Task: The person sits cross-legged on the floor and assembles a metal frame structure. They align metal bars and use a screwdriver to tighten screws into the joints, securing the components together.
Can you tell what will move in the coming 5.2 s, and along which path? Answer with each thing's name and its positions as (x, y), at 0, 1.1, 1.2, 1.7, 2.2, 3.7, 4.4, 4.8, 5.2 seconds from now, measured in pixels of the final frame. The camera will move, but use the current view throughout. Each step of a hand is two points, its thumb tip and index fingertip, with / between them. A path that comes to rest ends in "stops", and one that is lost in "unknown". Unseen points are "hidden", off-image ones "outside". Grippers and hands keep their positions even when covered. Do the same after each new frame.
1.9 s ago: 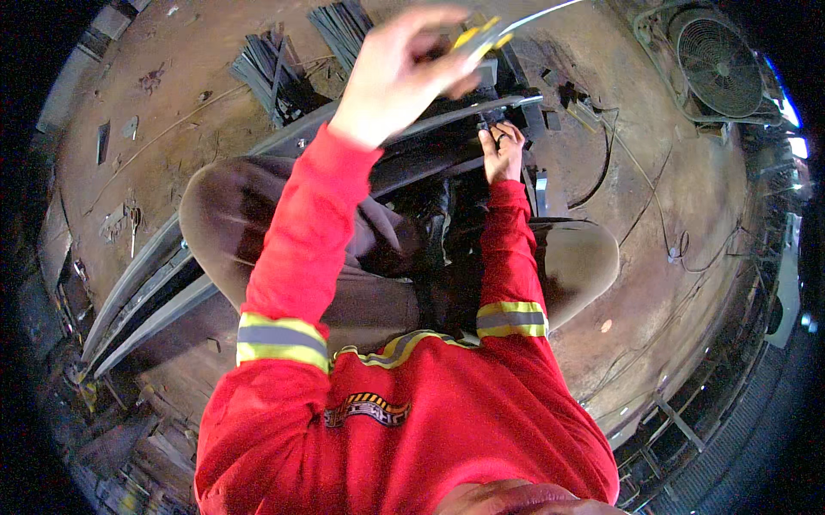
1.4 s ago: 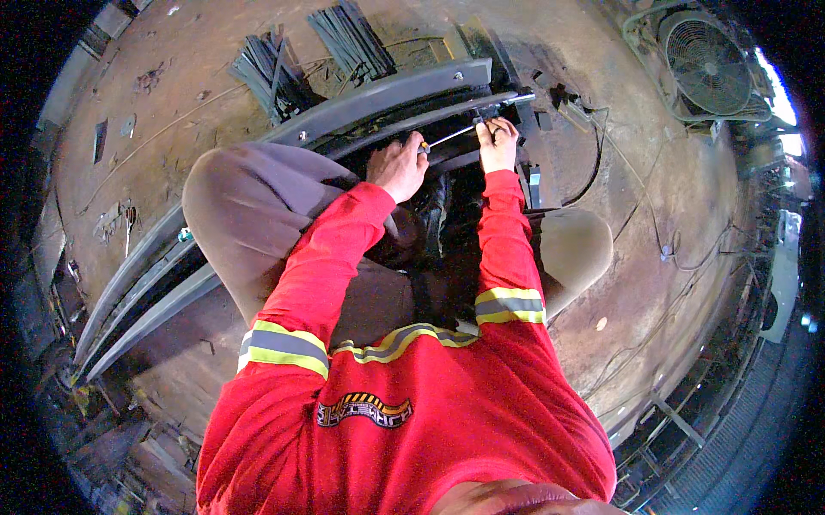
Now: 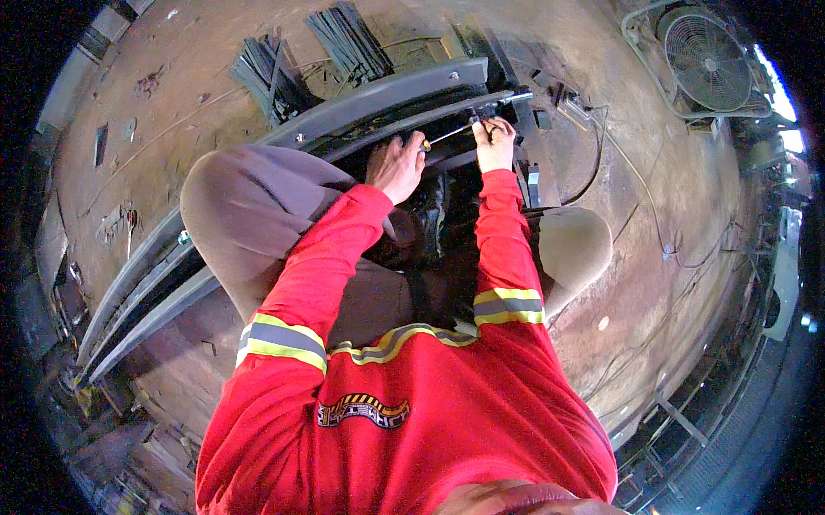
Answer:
yellow and black screwdriver: (438, 139) hidden hidden (631, 75) (428, 146) (436, 143) hidden hidden hidden
left hand: (420, 154)/(419, 139) (543, 110)/(540, 112) (543, 113)/(540, 113) (625, 84)/(610, 70) (414, 158)/(406, 147) (416, 159)/(415, 143) (455, 151)/(462, 129) (568, 122)/(560, 117) (548, 114)/(537, 103)
right hand: (473, 127)/(479, 125) (478, 140)/(489, 131) (479, 142)/(489, 134) (473, 136)/(480, 132) (474, 126)/(480, 128) (476, 127)/(483, 129) (477, 138)/(485, 134) (486, 146)/(490, 137) (495, 148)/(495, 137)

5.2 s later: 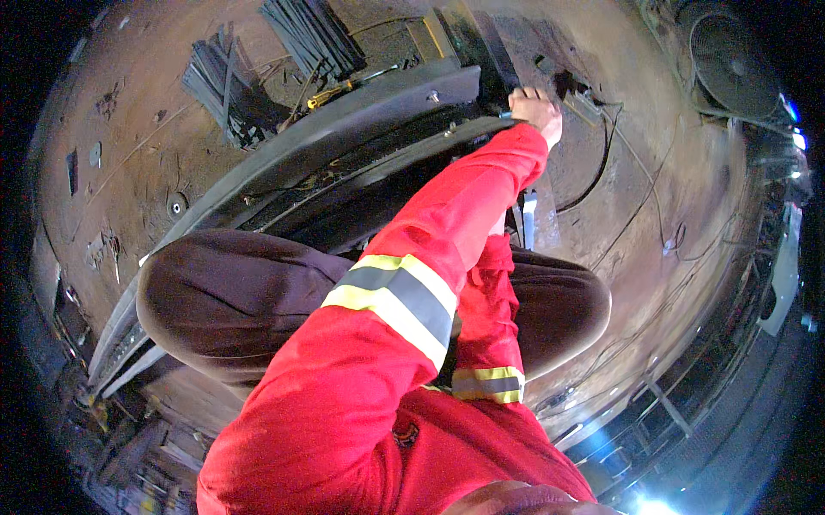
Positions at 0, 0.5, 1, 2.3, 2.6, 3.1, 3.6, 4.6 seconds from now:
left hand: (554, 122)/(542, 107) (598, 117)/(588, 100) (386, 204)/(389, 188) (387, 209)/(394, 183) (449, 227)/(469, 203) (597, 182)/(596, 160) (558, 117)/(551, 98) unknown
right hand: (486, 180)/(488, 160) (459, 159)/(475, 137) (460, 148)/(466, 145) (453, 155)/(466, 146) (462, 166)/(474, 154) (470, 183)/(482, 170) (462, 174)/(473, 165) (465, 163)/(484, 157)

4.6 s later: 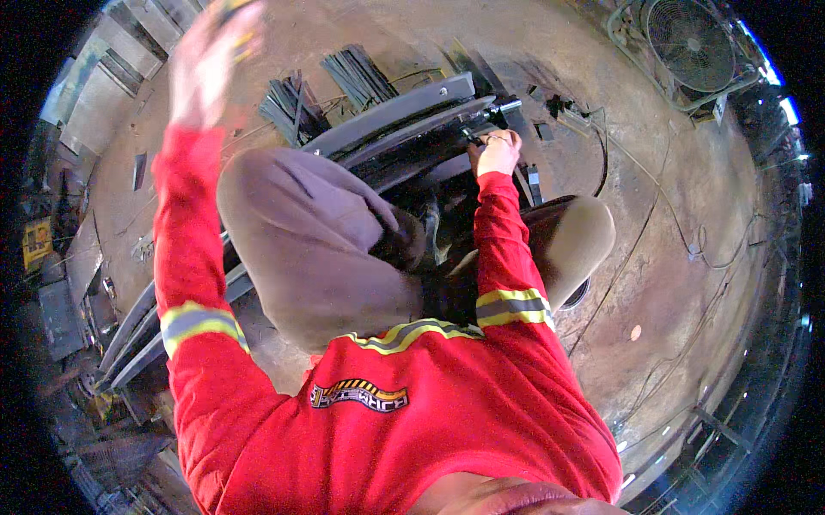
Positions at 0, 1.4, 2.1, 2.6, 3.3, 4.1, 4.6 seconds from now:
yellow and black screwdriver: (241, 26) (162, 190) (274, 226) (276, 224) (297, 216) stops
small black socket tool: (476, 138) (350, 187) (354, 187) (352, 186) (357, 185) (350, 188) (347, 188)
left hand: (255, 13)/outside (173, 214)/(170, 197) (259, 247)/(262, 229) (262, 244)/(264, 227) (282, 238)/(285, 215) (277, 238)/(281, 218) (275, 237)/(279, 219)
right hand: (472, 148)/(485, 142) (346, 195)/(361, 191) (351, 198)/(362, 196) (349, 195)/(359, 193) (354, 190)/(365, 188) (348, 195)/(359, 194) (345, 196)/(358, 198)

